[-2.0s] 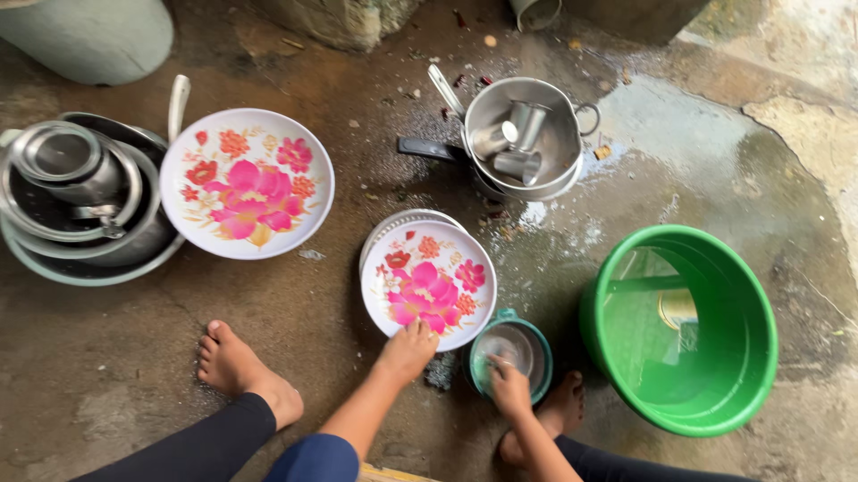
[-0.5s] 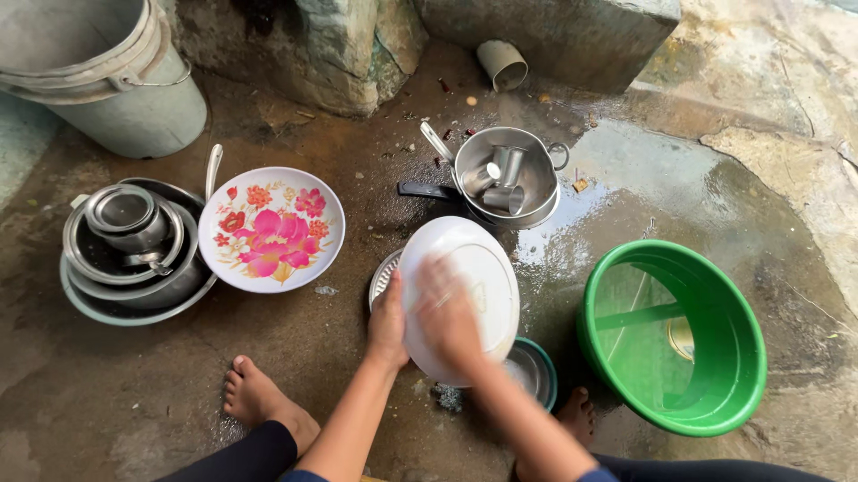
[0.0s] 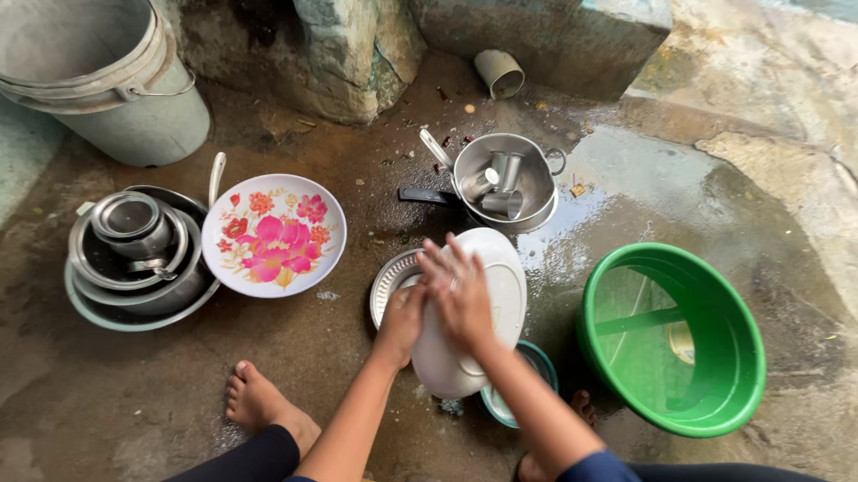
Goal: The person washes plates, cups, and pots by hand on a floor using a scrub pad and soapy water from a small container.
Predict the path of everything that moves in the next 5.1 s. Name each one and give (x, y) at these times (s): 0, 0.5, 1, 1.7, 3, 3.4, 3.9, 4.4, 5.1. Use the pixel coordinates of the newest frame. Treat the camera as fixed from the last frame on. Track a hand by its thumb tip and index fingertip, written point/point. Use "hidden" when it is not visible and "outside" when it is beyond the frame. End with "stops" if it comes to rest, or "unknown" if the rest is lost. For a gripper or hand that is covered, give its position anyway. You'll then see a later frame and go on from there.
white plate with pink flowers: (469, 312) (438, 282) (461, 325) (467, 312) (448, 287) (431, 276) (443, 291) (446, 306) (429, 286)
left hand: (425, 278)/(448, 286) (360, 268)/(389, 264) (448, 289)/(457, 307) (468, 331)/(458, 308) (384, 264)/(411, 265) (355, 260)/(380, 249) (363, 270)/(388, 260) (378, 297)/(403, 276) (362, 273)/(363, 260)
right hand: (437, 283)/(425, 259) (416, 342)/(403, 312) (505, 226)/(496, 258) (453, 262)/(473, 277) (423, 322)/(442, 284) (493, 255)/(503, 231) (490, 212)/(487, 205) (525, 272)/(526, 295) (508, 383)/(509, 361)

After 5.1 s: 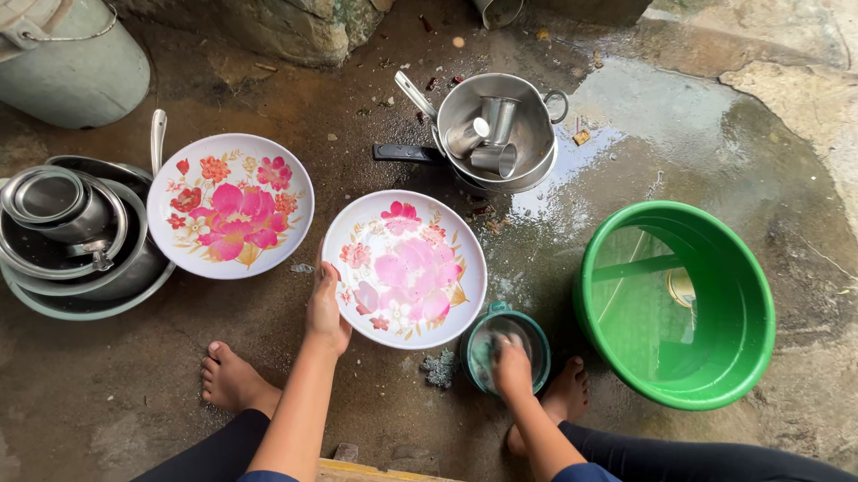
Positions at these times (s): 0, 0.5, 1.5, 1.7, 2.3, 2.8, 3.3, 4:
white plate with pink flowers: (405, 269) (416, 270) (406, 266) (401, 271) (388, 277) (391, 275) (432, 301) (411, 266)
left hand: (323, 260)/(330, 240) (339, 263)/(346, 241) (319, 263)/(326, 230) (313, 265)/(320, 232) (337, 274)/(330, 250) (379, 287)/(359, 255) (349, 282)/(355, 244) (326, 261)/(330, 220)
right hand: (499, 356)/(500, 333) (509, 321)/(517, 330) (431, 330)/(443, 269) (351, 375)/(363, 321) (432, 337)/(419, 332) (419, 347)/(406, 327) (440, 285)/(464, 237) (385, 354)/(379, 303)

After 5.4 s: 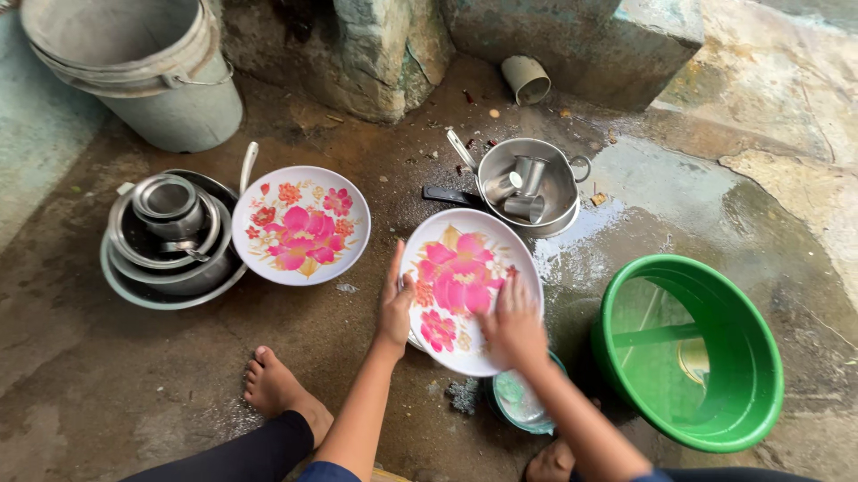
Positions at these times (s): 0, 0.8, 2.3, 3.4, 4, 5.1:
white plate with pink flowers: (469, 291) (451, 297) (338, 225) (297, 216) stops
steel plate with ribbed rim: hidden (449, 295) (449, 295) (439, 286) (460, 252) (471, 267)
green scrub pad: hidden hidden (480, 305) hidden (513, 372) hidden
left hand: (405, 277)/(398, 248) (400, 267)/(422, 281) (395, 241)/(384, 253) (433, 339)/(434, 320) (456, 284)/(455, 280) (395, 250)/(417, 253)
right hand: (477, 305)/(508, 275) (494, 275)/(509, 288) (488, 297)/(480, 285) (513, 401)/(498, 365) (520, 378)/(521, 372) (474, 324)/(475, 295)

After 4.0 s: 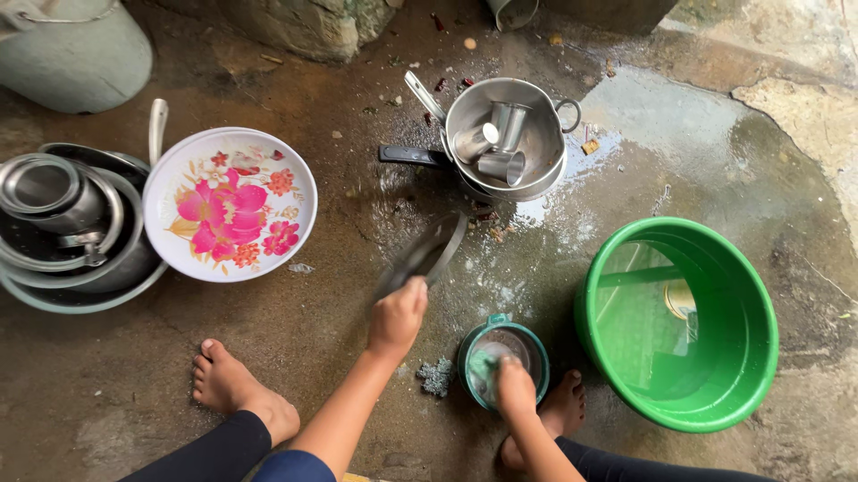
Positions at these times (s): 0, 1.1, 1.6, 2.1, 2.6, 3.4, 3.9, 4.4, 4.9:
steel plate with ribbed rim: (421, 261) (423, 303) (422, 310) (423, 302) (428, 313) (439, 325) (430, 336) (450, 316) (437, 319)
left hand: (422, 288)/(422, 281) (339, 269)/(368, 266) (342, 277)/(383, 283) (346, 274)/(383, 289) (350, 286)/(375, 313) (373, 266)/(387, 286) (370, 280)/(388, 282) (367, 280)/(394, 280) (354, 281)/(382, 285)
right hand: (500, 369)/(501, 363) (438, 347)/(436, 317) (489, 263)/(496, 232) (508, 261)/(516, 230) (513, 219)/(501, 227) (519, 217)/(512, 256) (481, 232)/(478, 217) (387, 325)/(397, 281) (359, 347)/(366, 304)

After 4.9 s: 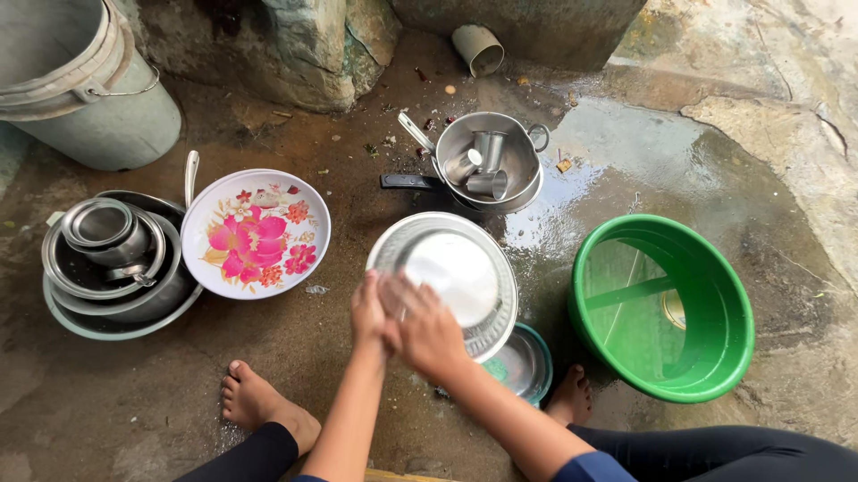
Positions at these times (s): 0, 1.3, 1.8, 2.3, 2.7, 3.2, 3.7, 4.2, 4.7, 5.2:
steel plate with ribbed rim: (442, 289) (417, 297) (433, 301) (468, 298) (467, 288) (460, 282) (427, 282) (417, 291) (431, 297) (416, 289)
left hand: (367, 274)/(392, 278) (392, 327)/(386, 305) (409, 333)/(400, 300) (422, 340)/(433, 321) (422, 333)/(433, 326) (402, 287)/(428, 296) (374, 283)/(396, 293) (385, 297)/(398, 301) (397, 298)/(404, 295) (382, 294)/(394, 295)
right hand: (377, 323)/(380, 287) (512, 377)/(501, 351) (516, 321)/(516, 321) (449, 275)/(476, 243) (445, 276)/(466, 236) (417, 335)/(417, 293) (423, 342)/(411, 321) (449, 331)/(435, 317) (431, 348)/(410, 324) (447, 332)/(433, 318)

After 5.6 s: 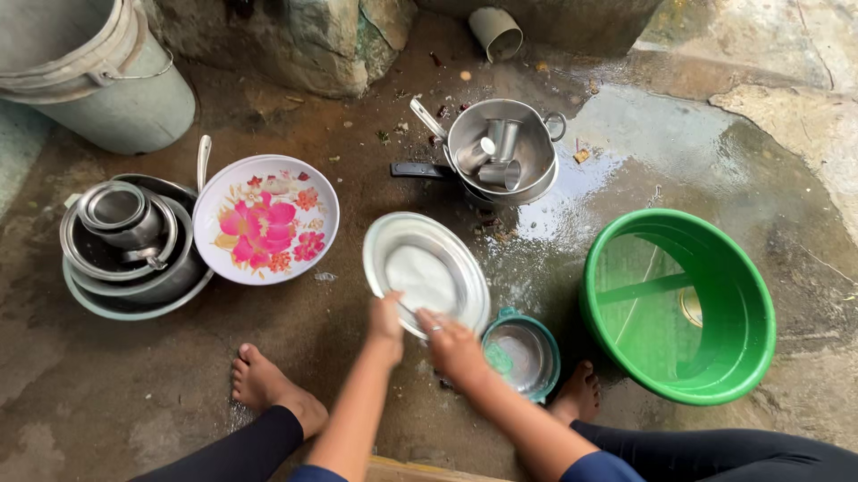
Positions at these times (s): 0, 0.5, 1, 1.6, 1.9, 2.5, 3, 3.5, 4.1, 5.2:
steel plate with ribbed rim: (426, 278) (427, 282) (470, 294) (482, 295) (452, 274) (292, 228) (274, 211) stops
two-handled steel pot with steel cups: (501, 147) (501, 147) (501, 147) (501, 147) (501, 147) (501, 147) (501, 147) (509, 141) (440, 257) (423, 296)
left hand: (399, 290)/(408, 290) (392, 294)/(396, 296) (418, 328)/(422, 328) (424, 333)/(435, 319) (419, 314)/(429, 285) (298, 273)/(295, 267) (348, 257)/(361, 252) (410, 266)/(418, 267) (424, 281)/(424, 268) (454, 302)/(452, 307)
right hand: (435, 334)/(420, 313) (457, 344)/(438, 317) (447, 294)/(472, 244) (429, 279)/(431, 236) (476, 265)/(504, 237) (391, 308)/(385, 301) (487, 239)/(486, 239) (518, 191)/(518, 199) (488, 294)/(487, 296) (618, 281)/(611, 281)

